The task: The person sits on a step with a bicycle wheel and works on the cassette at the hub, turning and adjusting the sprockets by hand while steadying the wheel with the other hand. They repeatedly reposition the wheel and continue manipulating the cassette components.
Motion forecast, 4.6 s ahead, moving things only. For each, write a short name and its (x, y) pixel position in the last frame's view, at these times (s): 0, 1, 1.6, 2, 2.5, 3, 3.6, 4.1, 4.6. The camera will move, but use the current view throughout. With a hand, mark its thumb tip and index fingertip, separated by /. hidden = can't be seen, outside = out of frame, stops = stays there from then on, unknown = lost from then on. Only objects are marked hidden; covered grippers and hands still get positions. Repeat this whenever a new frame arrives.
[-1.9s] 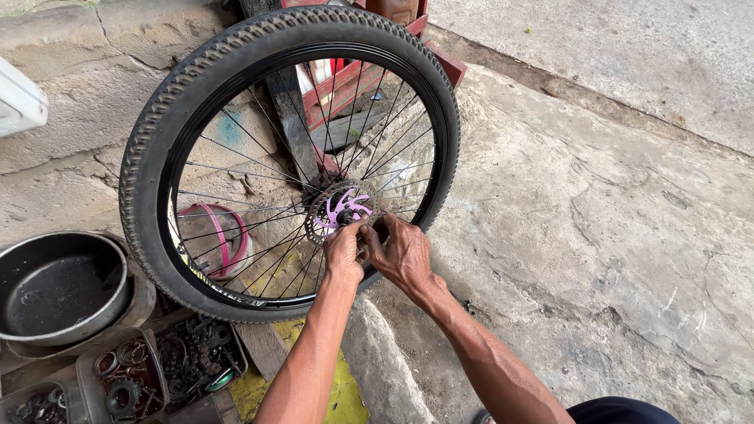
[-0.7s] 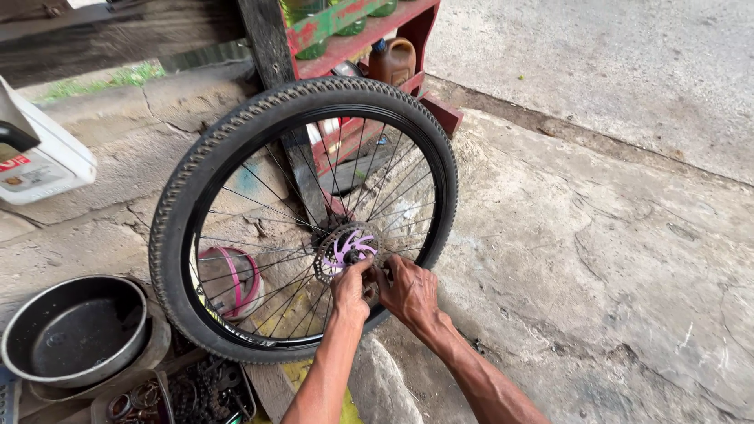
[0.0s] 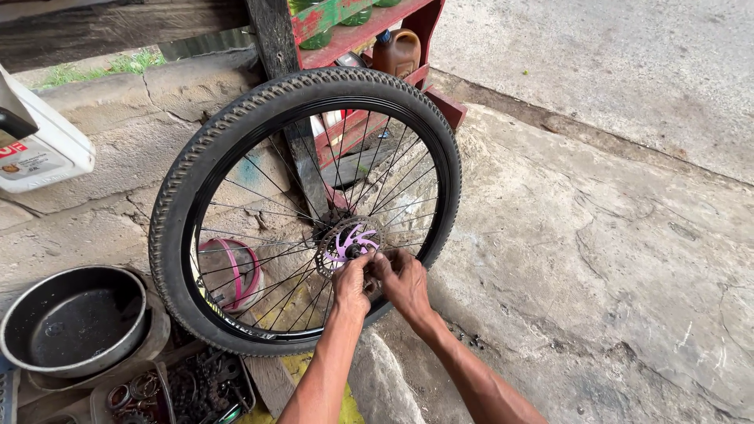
left hand: (370, 254)/(371, 257) (372, 253)/(371, 257) (374, 255)/(370, 258) (373, 254)/(370, 258) (371, 253)/(371, 258) (372, 254)/(371, 256) (367, 252)/(370, 256) (352, 250)/(366, 261) (360, 254)/(368, 259)
right hand: (378, 258)/(377, 267) (388, 260)/(380, 268) (377, 265)/(396, 268) (379, 263)/(385, 276) (377, 259)/(374, 273) (383, 258)/(383, 258) (383, 269)/(373, 252) (390, 254)/(391, 247) (385, 255)/(384, 247)

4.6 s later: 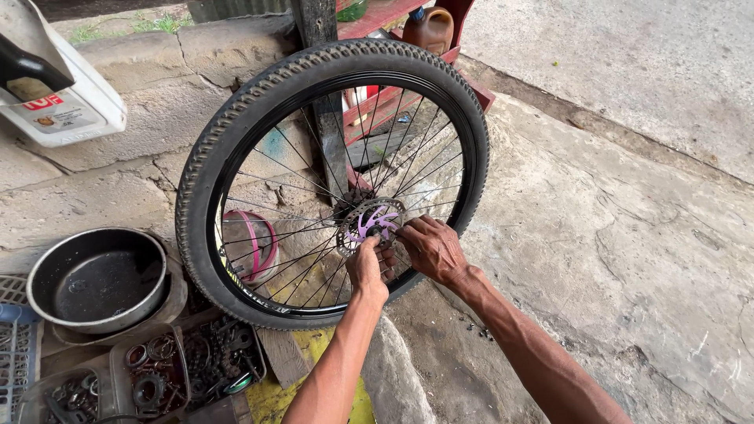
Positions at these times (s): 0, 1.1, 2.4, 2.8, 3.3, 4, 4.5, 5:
small hex key: (395, 234) (393, 228) (392, 239) (389, 235) (474, 233) (488, 325) (481, 326) (485, 299)
left hand: (375, 237)/(383, 242) (379, 236)/(385, 239) (243, 146)/(202, 152) (243, 143)/(202, 147) (279, 157)/(223, 129) (414, 329)/(418, 314) (406, 338)/(408, 323) (408, 322)/(399, 320)
right hand: (402, 239)/(401, 231) (405, 236)/(393, 226) (396, 244)/(395, 239) (390, 242)/(392, 235) (474, 232)/(472, 237) (483, 323)/(488, 324) (474, 310)/(484, 309) (477, 298)/(477, 306)

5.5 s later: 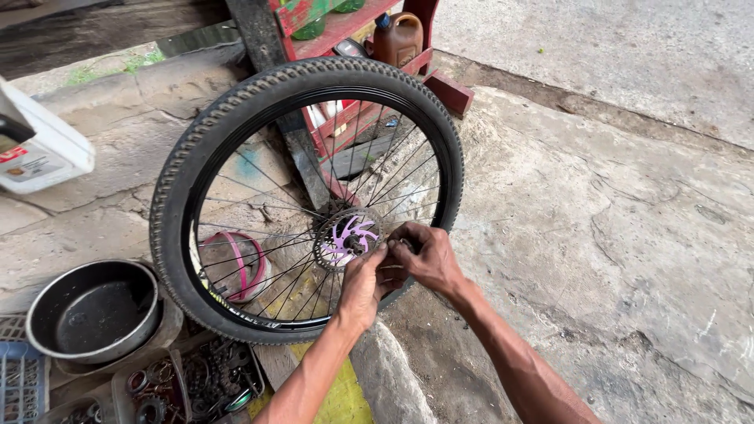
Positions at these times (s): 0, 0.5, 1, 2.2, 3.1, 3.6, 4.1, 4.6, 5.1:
small hex key: (398, 245) (381, 243) (378, 244) (360, 262) (354, 273) (357, 275) (358, 263) stops
small dark rotor bolt: (388, 244) (374, 245) (368, 245) (354, 257) (347, 269) (354, 268) (356, 257) (357, 254) hidden
left hand: (384, 248)/(396, 254) (366, 250)/(372, 250) (351, 245)/(358, 245) (344, 255)/(348, 251) (339, 270)/(343, 268) (350, 271)/(351, 267) (350, 257)/(352, 252) (353, 256)/(354, 250) (353, 258)/(355, 262)
right hand: (398, 243)/(397, 241) (383, 246)/(382, 241) (383, 245)/(379, 240) (365, 269)/(363, 260) (359, 280)/(358, 280) (360, 282)/(365, 285) (358, 268)/(364, 272) (361, 265)/(366, 269) (358, 262)/(359, 268)

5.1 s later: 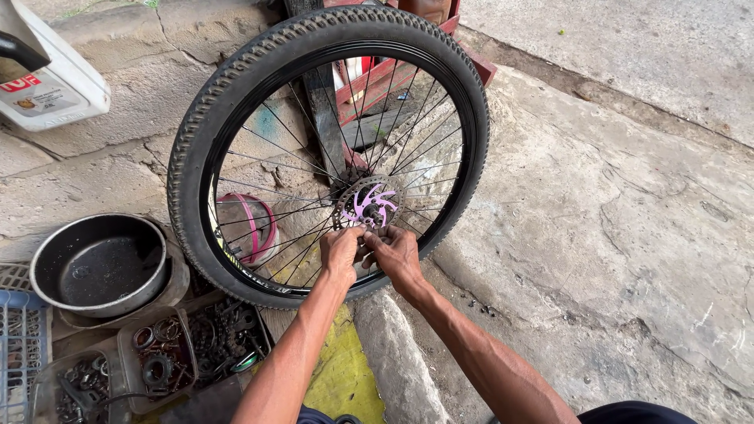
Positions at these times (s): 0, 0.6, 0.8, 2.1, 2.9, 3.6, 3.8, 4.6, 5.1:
right hand: (368, 234)/(369, 240) (373, 244)/(387, 240) (375, 242)/(382, 247) (380, 237)/(375, 246) (369, 236)/(374, 249) (374, 233)/(370, 242) (375, 231)/(369, 239) (371, 238)/(380, 238) (368, 235)/(369, 244)

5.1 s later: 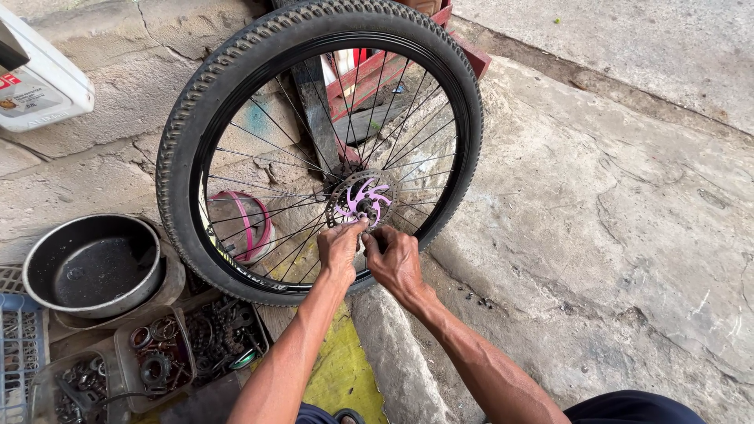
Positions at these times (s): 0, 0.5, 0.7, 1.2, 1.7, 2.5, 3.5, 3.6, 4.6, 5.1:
right hand: (363, 230)/(365, 239) (363, 233)/(369, 241) (364, 235)/(369, 240) (365, 232)/(364, 238) (364, 228)/(359, 234) (371, 227)/(359, 238) (358, 231)/(365, 233) (358, 230)/(364, 234) (370, 222)/(364, 223) (365, 229)/(378, 238)

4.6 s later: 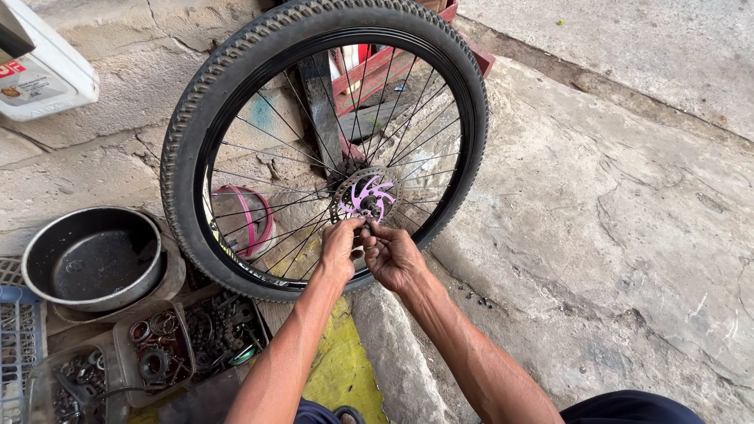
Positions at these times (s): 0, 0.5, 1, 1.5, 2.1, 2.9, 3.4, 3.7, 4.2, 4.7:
right hand: (372, 220)/(366, 221) (367, 227)/(380, 236) (384, 222)/(380, 233) (374, 227)/(372, 242) (360, 231)/(380, 235) (375, 229)/(389, 225) (375, 224)/(366, 232) (374, 229)/(381, 228) (383, 223)/(374, 231) (375, 231)/(388, 228)

